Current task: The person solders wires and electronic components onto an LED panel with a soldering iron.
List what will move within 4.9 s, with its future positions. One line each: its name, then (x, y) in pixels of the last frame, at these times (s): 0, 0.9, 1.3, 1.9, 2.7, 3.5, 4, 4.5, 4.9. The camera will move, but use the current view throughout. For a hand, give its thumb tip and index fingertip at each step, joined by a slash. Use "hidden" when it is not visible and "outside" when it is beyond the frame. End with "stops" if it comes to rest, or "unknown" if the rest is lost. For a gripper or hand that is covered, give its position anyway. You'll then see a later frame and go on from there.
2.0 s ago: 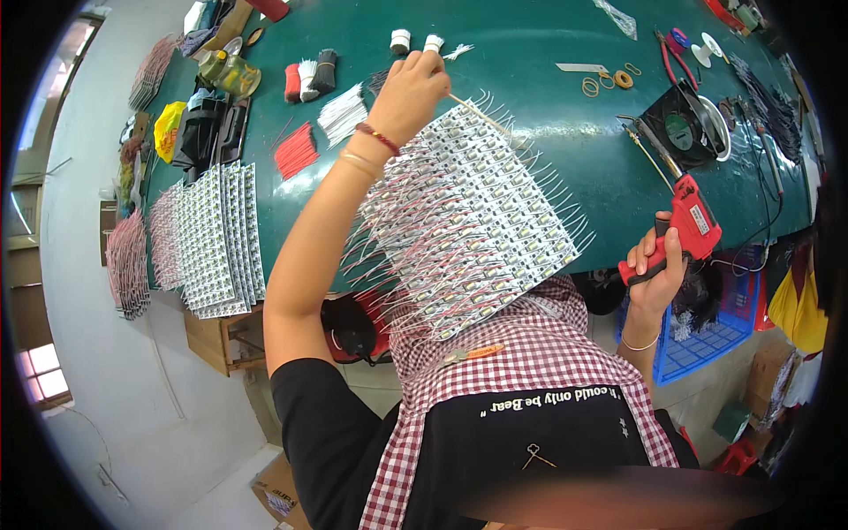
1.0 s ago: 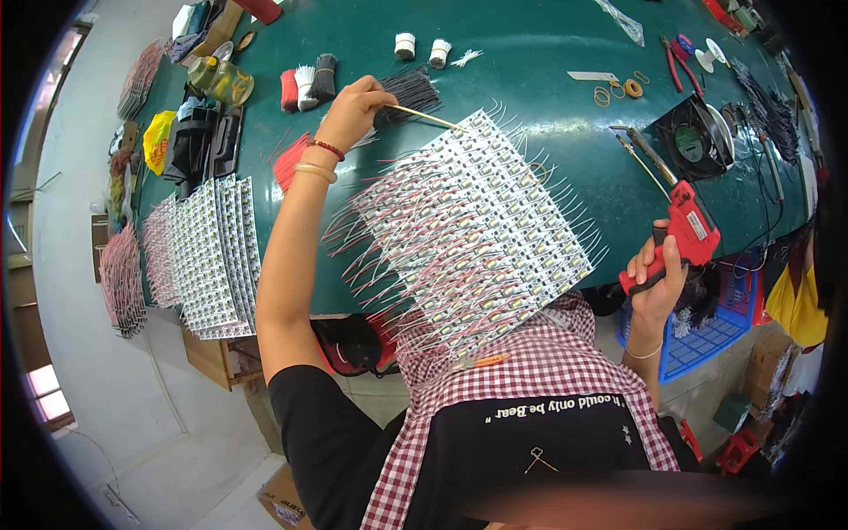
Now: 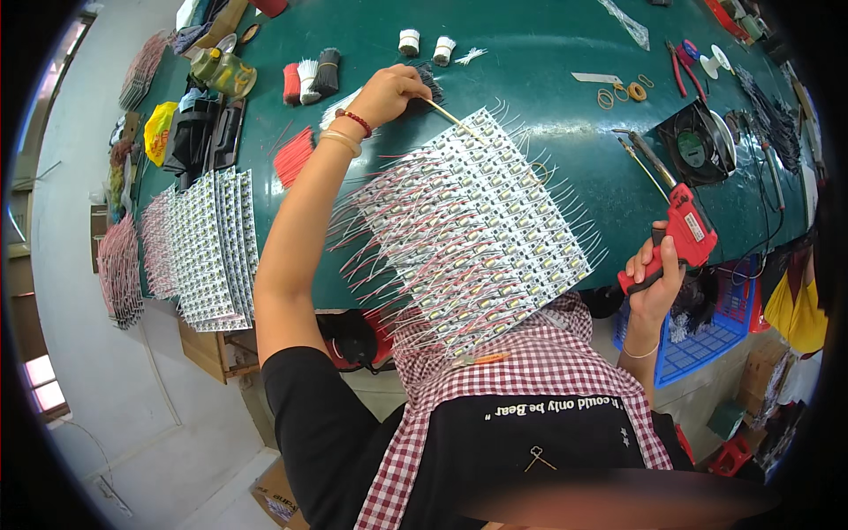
thin wooden stick: (448, 115) (465, 125) (475, 132) (483, 142) (474, 157) (482, 146) (480, 155) (492, 163) (495, 170)
left hand: (413, 94)/(428, 96) (438, 94)/(450, 101) (449, 102)/(460, 109) (456, 112)/(468, 118) (446, 126)/(463, 133) (444, 114)/(464, 121) (443, 119)/(460, 126) (456, 130)/(478, 138) (462, 137)/(482, 144)

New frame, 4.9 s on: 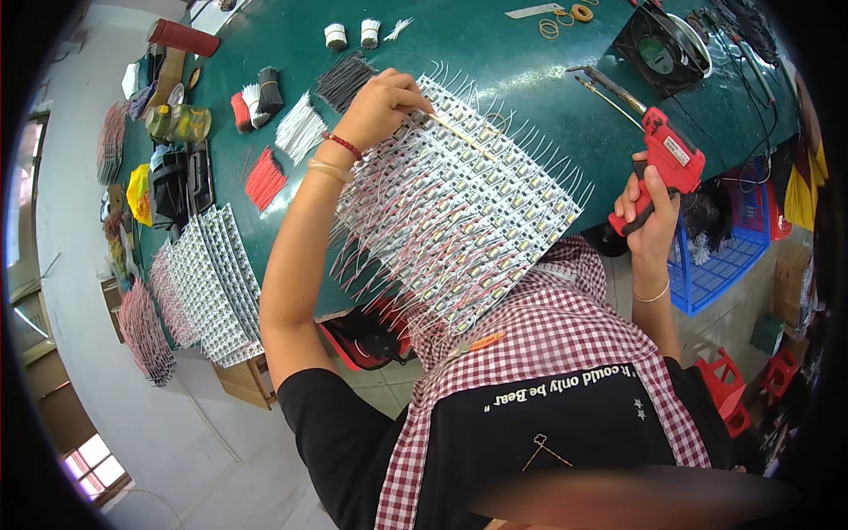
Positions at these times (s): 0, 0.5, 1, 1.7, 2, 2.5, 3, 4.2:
thin wooden stick: (454, 132) (454, 138) (453, 134) (470, 143) (483, 154) (487, 157) (493, 168) (483, 195)
left hand: (409, 109)/(432, 110) (404, 114)/(430, 115) (402, 111)/(425, 110) (428, 118)/(448, 119) (447, 127)/(462, 130) (448, 129)/(465, 132) (456, 137)/(474, 141) (434, 160)/(464, 167)

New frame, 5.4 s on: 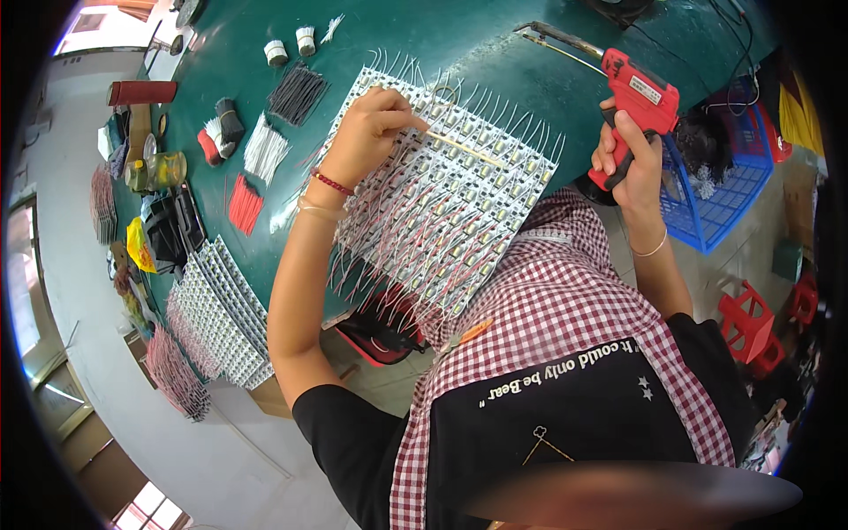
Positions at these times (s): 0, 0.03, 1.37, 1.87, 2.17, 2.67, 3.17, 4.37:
red soldering gun: (636, 93) (636, 93) (633, 99) (635, 101) (635, 103) (636, 102) (637, 100) (680, 98)
thin wooden stick: (458, 146) (459, 146) (484, 157) (502, 158) (510, 166) (519, 186) (498, 205) (378, 93)
left hand: (396, 129)/(424, 125) (396, 129)/(424, 126) (414, 137)/(439, 135) (430, 135)/(457, 135) (443, 140)/(467, 140) (448, 152)/(477, 153) (435, 166)/(465, 170) (537, 182)/(492, 122)

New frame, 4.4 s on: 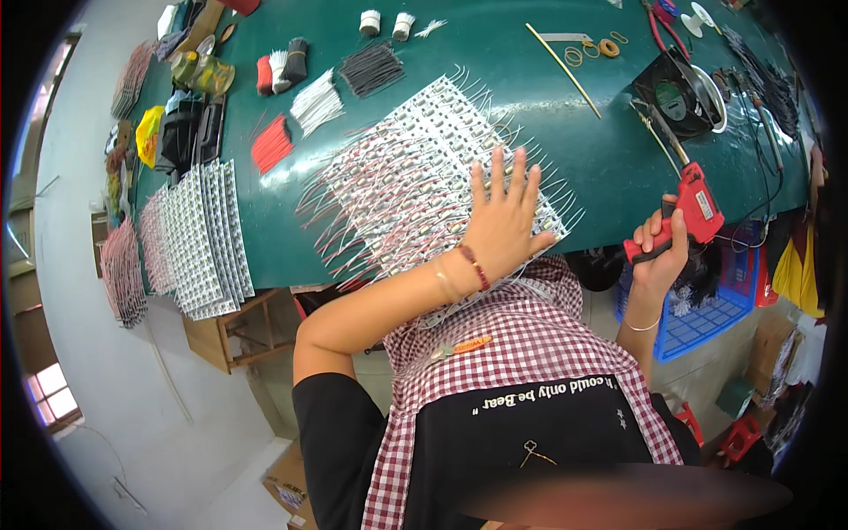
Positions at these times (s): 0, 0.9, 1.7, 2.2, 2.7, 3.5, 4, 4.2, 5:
red soldering gun: (696, 205) (684, 176) (691, 153) (713, 175) (630, 96) (638, 85) (630, 65) (642, 61) (606, 53)
thin wooden stick: (563, 70) (563, 70) (563, 70) (563, 70) (563, 70) (550, 75) (535, 70) (536, 53) (536, 53)
small bunch of black wires: hidden hidden hidden hidden hidden (398, 70) (400, 65) (400, 72) (430, 87)
left hand: (551, 235)/(535, 168) (435, 142)/(394, 121) (484, 128)/(465, 100) (443, 55)/(440, 54) (393, 79)/(395, 79) (408, 73)/(410, 74) (398, 70)/(403, 60) (401, 76)/(409, 69) (429, 93)/(441, 89)
right hand: (680, 212)/(667, 193) (670, 188)/(652, 169) (679, 166)/(654, 146) (702, 187)/(680, 164) (629, 110)/(600, 98) (635, 101)/(611, 90) (615, 77)/(595, 71) (636, 76)/(612, 65) (576, 87)/(570, 64)

